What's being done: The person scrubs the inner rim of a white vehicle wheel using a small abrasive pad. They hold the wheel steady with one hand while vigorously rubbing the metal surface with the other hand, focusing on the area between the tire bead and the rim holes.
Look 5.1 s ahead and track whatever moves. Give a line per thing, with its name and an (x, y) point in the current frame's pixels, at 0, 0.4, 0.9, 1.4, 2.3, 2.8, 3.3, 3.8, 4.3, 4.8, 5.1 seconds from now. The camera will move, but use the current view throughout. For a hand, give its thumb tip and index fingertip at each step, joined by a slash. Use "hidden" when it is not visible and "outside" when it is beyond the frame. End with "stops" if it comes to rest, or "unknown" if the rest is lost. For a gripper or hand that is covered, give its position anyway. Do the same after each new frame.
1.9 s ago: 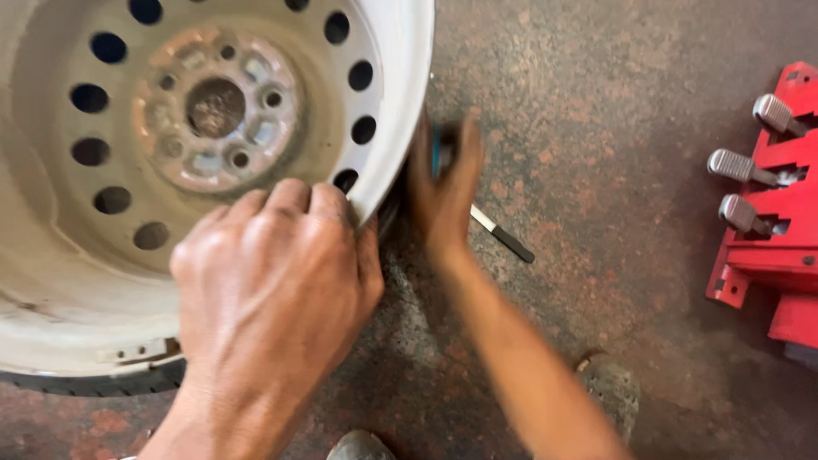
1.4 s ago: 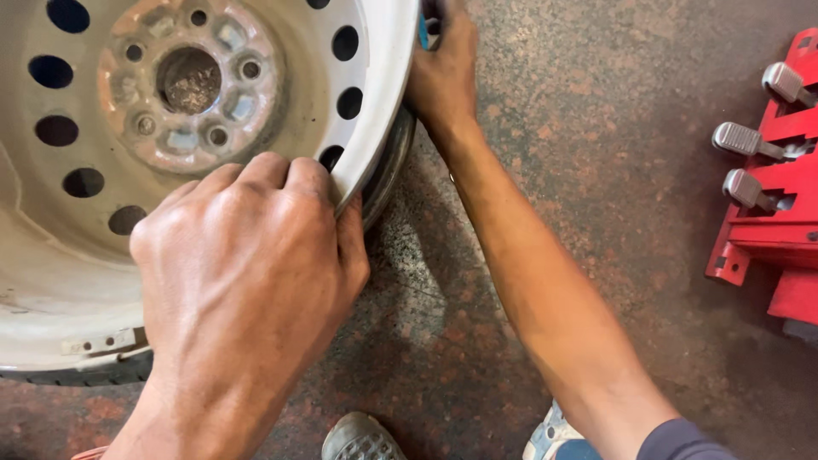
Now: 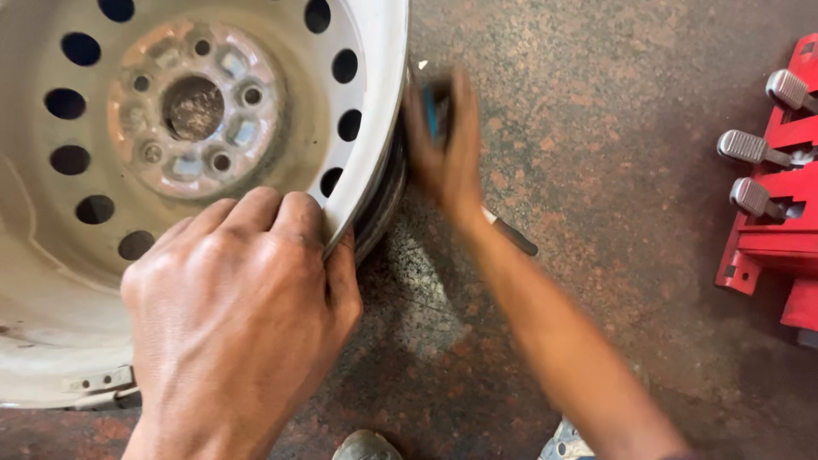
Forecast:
white steel wheel rim: (185, 121) (188, 125) (205, 117) (176, 108) (167, 104) (176, 96) (167, 106) (131, 108) (127, 111) (148, 122) (161, 124)
small brown and blue abrasive pad: (435, 112) (432, 90) (442, 144) (416, 134) (419, 85) (419, 21) (428, 104) (429, 97) (429, 90) (429, 83) (430, 79)
left hand: (329, 235)/(295, 241) (332, 237)/(299, 250) (297, 261)/(241, 257) (307, 142)/(290, 214) (331, 172)/(308, 206) (336, 169)/(311, 205) (329, 160)/(309, 215) (205, 267)/(129, 280) (315, 196)/(248, 222) (340, 205)/(269, 206) (351, 167)/(315, 168)
right hand: (405, 87)/(414, 83) (402, 91)/(411, 87) (427, 127)/(430, 130) (394, 94)/(408, 95) (389, 62)/(403, 54) (391, 25)/(406, 17) (389, 79)/(409, 67) outside unknown

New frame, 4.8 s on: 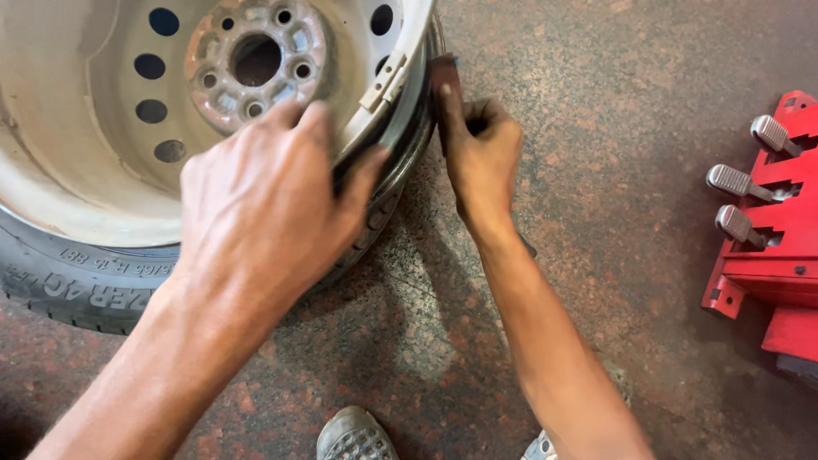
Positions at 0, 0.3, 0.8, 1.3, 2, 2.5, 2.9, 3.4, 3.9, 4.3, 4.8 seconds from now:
white steel wheel rim: (233, 70) (243, 72) (251, 55) (250, 53) (256, 59) (243, 58) (227, 57) (223, 69) (240, 82) (237, 81) (229, 62)
small brown and blue abrasive pad: (447, 87) (448, 85) (461, 46) (455, 34) (455, 32) (447, 89) (453, 121) (455, 121) (455, 118) stops
left hand: (368, 158)/(309, 158) (382, 126)/(351, 129) (386, 150)/(354, 153) (384, 154)/(352, 158) (392, 146)/(351, 156) (389, 145)/(352, 154) (381, 143)/(349, 150) (378, 147)/(355, 134) (388, 147)/(360, 140) (385, 147)/(359, 143) (380, 145)/(346, 151)
right hand: (445, 103)/(449, 117) (439, 76)/(451, 85) (432, 44)/(440, 44) (431, 45)/(438, 33) (438, 46)/(439, 54) (435, 64)/(431, 64) (436, 94)/(439, 85) (433, 103)/(438, 91) (445, 60)/(445, 39) (455, 49)/(455, 25) (436, 87)/(440, 70)

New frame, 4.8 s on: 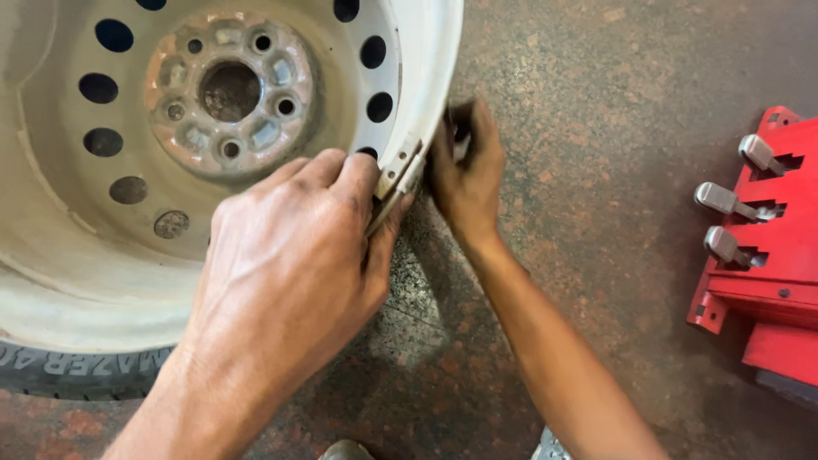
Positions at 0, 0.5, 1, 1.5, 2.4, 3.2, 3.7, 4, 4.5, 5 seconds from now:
white steel wheel rim: (220, 106) (233, 94) (236, 96) (237, 91) (237, 103) (237, 97) (238, 106) (234, 98) (252, 99) (237, 102)
small brown and blue abrasive pad: (458, 134) (463, 44) (467, 46) (468, 102) (468, 62) (461, 112) (464, 98) (448, 146) (470, 36) (457, 100)
right hand: (438, 106)/(443, 87) (431, 53)/(433, 50) (432, 45)/(434, 33) (439, 87)/(444, 83) (435, 62)/(439, 50) (440, 87)/(448, 85) (441, 99)/(441, 92) (435, 113)/(437, 110) (441, 42)/(439, 29) (437, 78)/(439, 68)

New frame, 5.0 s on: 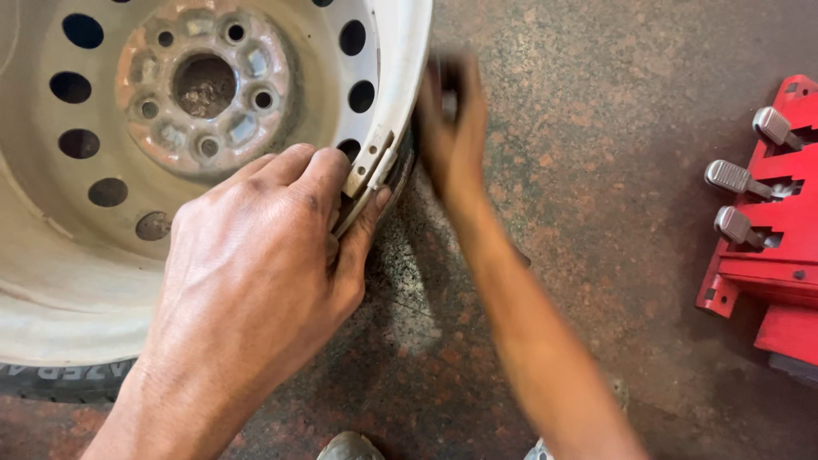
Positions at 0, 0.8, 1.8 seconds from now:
white steel wheel rim: (194, 105) (191, 108) (182, 123)
small brown and blue abrasive pad: (444, 87) (443, 115) (445, 48)
left hand: (376, 202)/(329, 204) (376, 203)/(329, 214) (350, 200)/(310, 202)
right hand: (421, 64)/(423, 53) (423, 89)/(428, 80) (422, 51)/(426, 38)

